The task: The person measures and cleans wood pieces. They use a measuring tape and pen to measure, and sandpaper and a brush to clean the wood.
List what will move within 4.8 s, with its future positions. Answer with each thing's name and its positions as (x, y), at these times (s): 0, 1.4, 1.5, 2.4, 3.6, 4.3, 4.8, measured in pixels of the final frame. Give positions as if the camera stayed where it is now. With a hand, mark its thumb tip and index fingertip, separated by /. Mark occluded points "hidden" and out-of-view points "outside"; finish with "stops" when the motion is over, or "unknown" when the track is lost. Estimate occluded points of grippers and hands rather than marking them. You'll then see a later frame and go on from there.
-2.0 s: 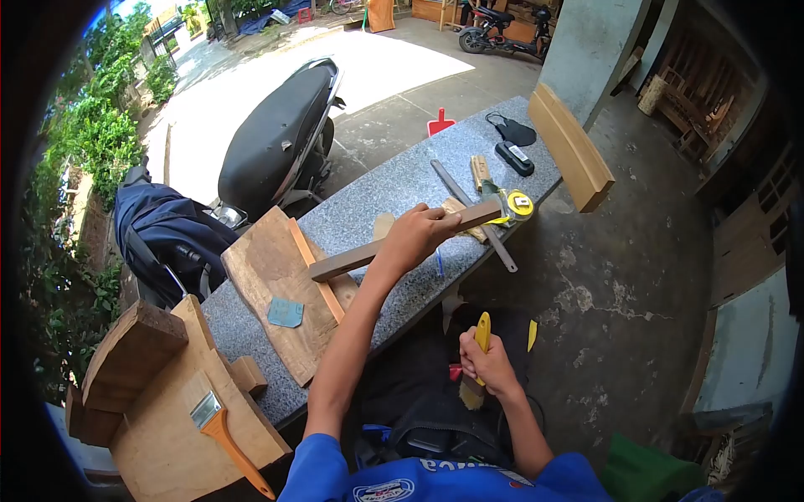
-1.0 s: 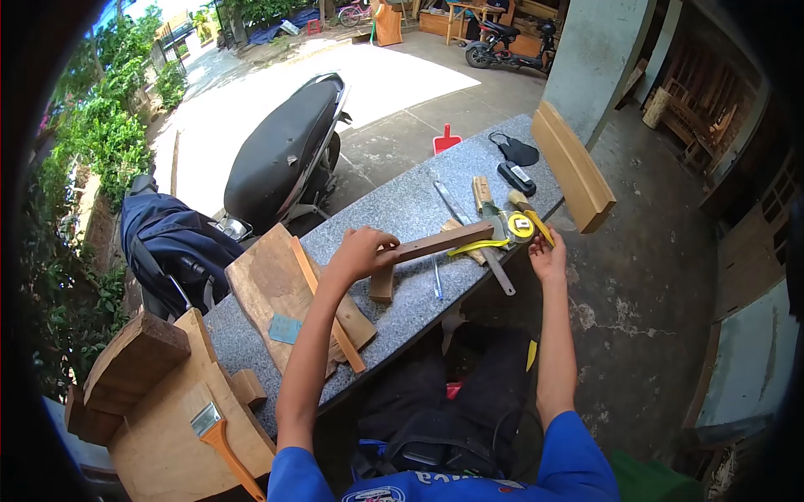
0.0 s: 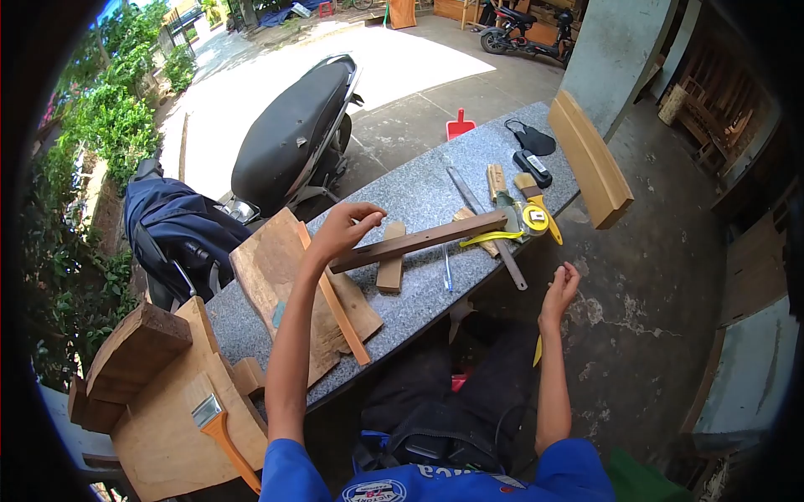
long dark wooden bar: (420, 241) (363, 217) (363, 229) (377, 218) (398, 210) (397, 195) (384, 186)
folded grey-green sandpaper: (506, 206) (499, 201) (496, 199) (374, 212) (415, 211) (419, 200) (415, 191)
left hand: (381, 216)/(385, 217) (255, 183)/(271, 165) (256, 204)/(276, 179) (306, 161)/(321, 201) (326, 138)/(335, 173) (333, 104)/(354, 141) (371, 101)/(374, 135)
right hand: (561, 268)/(565, 263) (498, 206)/(503, 204) (498, 200)/(499, 200) (390, 205)/(366, 204) (420, 203)/(416, 214) (421, 197)/(415, 184) (417, 173)/(397, 162)

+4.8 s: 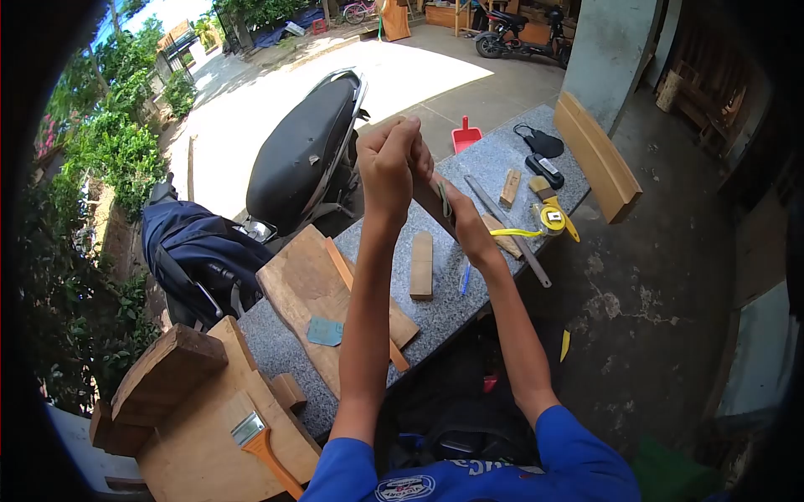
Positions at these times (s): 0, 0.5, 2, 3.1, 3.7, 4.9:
long dark wooden bar: (430, 198) (439, 191) (435, 173) (483, 193) (483, 163) (468, 195)
folded grey-green sandpaper: (445, 201) (440, 199) (448, 185) (490, 154) hidden (457, 162)
left hand: (410, 119)/(414, 151) (413, 117)/(412, 150) (403, 122)/(422, 140) (484, 128)/(473, 135) (460, 128)/(471, 142) (445, 148)/(439, 171)
right hand: (448, 184)/(425, 174) (450, 182)/(418, 179) (460, 164)/(426, 146) (499, 128)/(470, 102) (490, 156)/(459, 136) (484, 140)/(437, 103)

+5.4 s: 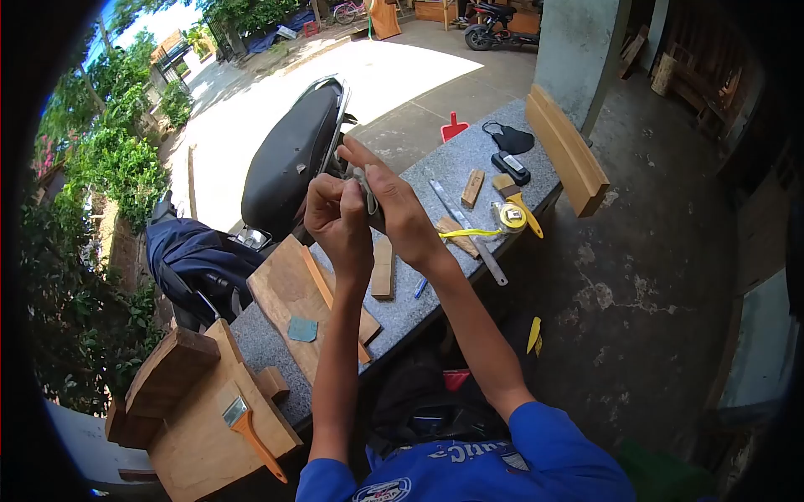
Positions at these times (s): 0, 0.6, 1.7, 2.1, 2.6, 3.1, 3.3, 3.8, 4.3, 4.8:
long dark wooden bar: (371, 211) (345, 210) (371, 213) (357, 215) (338, 221) (333, 214) (340, 213) (336, 198) (340, 190) (359, 211)
folded grey-green sandpaper: (366, 192) (361, 204) (375, 197) (363, 204) (345, 215) (355, 216) (362, 214) (347, 195) (374, 196) hidden
left hand: (349, 184)/(346, 205) (323, 186)/(324, 210) (338, 177)/(335, 199) (319, 184)/(319, 205) (304, 191)/(311, 205) (292, 173)/(305, 200) (299, 170)/(310, 195) (316, 155)/(328, 176) (310, 145)/(325, 157) (345, 179)/(331, 185)
right hand: (374, 167)/(351, 144) (360, 187)/(344, 167) (393, 198)/(382, 188) (384, 201)/(367, 198) (349, 204)/(334, 193) (358, 204)/(342, 205) (362, 207)/(353, 208) (347, 179)/(329, 191) (371, 186)/(356, 190) (390, 207)/(375, 205)

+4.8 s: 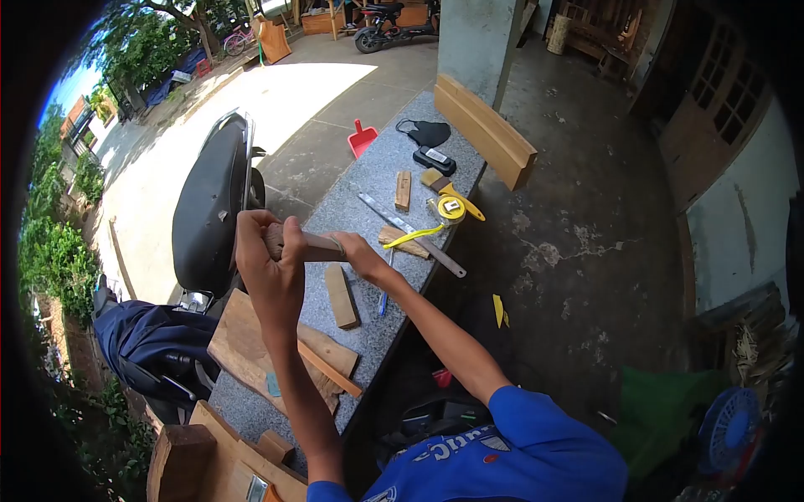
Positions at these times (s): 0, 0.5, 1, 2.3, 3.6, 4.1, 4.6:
long dark wooden bar: (314, 248) (316, 272) (325, 264) (297, 242) (309, 226) stops
folded grey-green sandpaper: hidden hidden hidden hidden (307, 209) (339, 235) (329, 226)
left hand: (291, 219)/(276, 228) (254, 250)/(272, 241) (274, 228)/(299, 226) (255, 210)/(273, 215) (273, 194)/(288, 186) (288, 192)/(306, 193) (299, 192)/(313, 189)
right hand: (333, 233)/(316, 235) (329, 258)/(318, 262) (337, 251)/(323, 258) (329, 209)/(308, 195) (309, 184)/(283, 151) (332, 208)/(306, 190) (337, 224)/(319, 210)

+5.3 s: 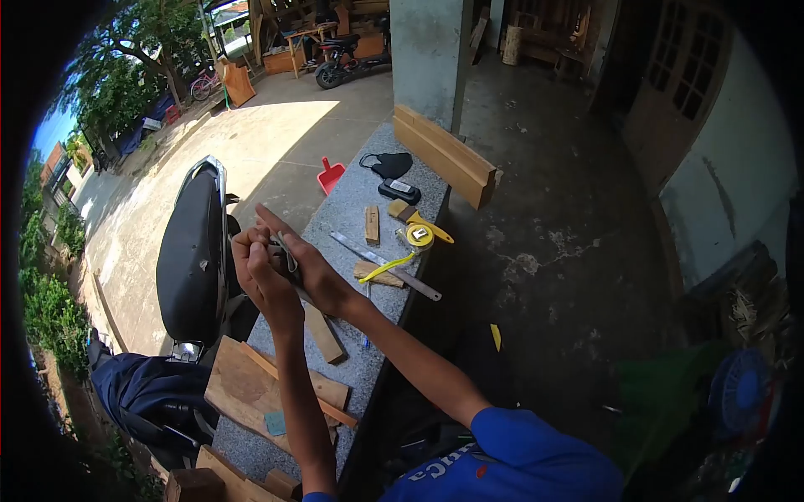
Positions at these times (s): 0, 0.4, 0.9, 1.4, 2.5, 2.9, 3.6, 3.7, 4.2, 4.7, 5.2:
long dark wooden bar: (284, 264) (288, 275) (297, 278) (281, 284) (267, 274) (272, 277) (271, 290) (269, 290) (261, 299) (261, 286) (264, 297)
folded grey-green sandpaper: (286, 256) (289, 262) hidden hidden (273, 267) (283, 258) (285, 277) (285, 279) (287, 290) stops
left hand: (251, 243)/(264, 236) (237, 245)/(253, 238) (256, 243)/(264, 238) (246, 255)/(256, 250) (238, 244)/(248, 254) (235, 243)/(250, 251) (210, 254)/(233, 248) (202, 253)/(231, 250) (207, 273)/(232, 264) (216, 257)/(248, 264) (227, 271)/(253, 266)
right hand: (288, 234)/(264, 211) (297, 263)/(284, 245) (299, 274)/(286, 263) (295, 270)/(279, 261) (283, 255)/(264, 223) (283, 243)/(268, 218) (314, 279)/(306, 270) (309, 279)/(303, 271) (283, 271)/(275, 260) (280, 260)/(272, 239) (279, 266)/(269, 243)

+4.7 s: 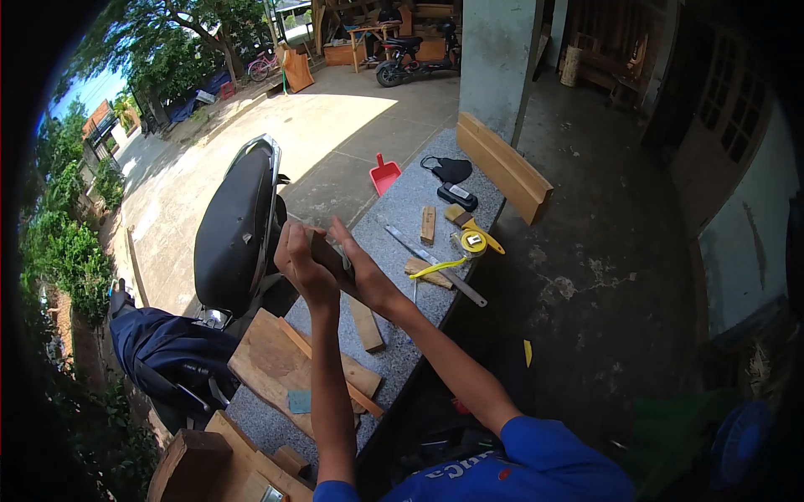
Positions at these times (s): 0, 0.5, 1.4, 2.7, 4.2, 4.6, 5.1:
long dark wooden bar: (329, 261) (332, 272) (384, 275) (424, 287) (421, 256) (413, 256) (393, 255)
folded grey-green sandpaper: (347, 265) (348, 268) (399, 284) (383, 262) (413, 273) (405, 266) hidden
left hand: (289, 226)/(318, 238) (299, 240)/(325, 241) (354, 238)/(375, 229) (359, 263)/(367, 273) (382, 275)/(416, 226) (376, 249)/(427, 247) (421, 280)/(405, 254)
right hand: (347, 241)/(338, 221) (347, 246)/(336, 223) (359, 309)/(375, 236) (454, 232)/(456, 216) (442, 221)/(413, 217) (426, 223)/(411, 233) (399, 228)/(387, 233)

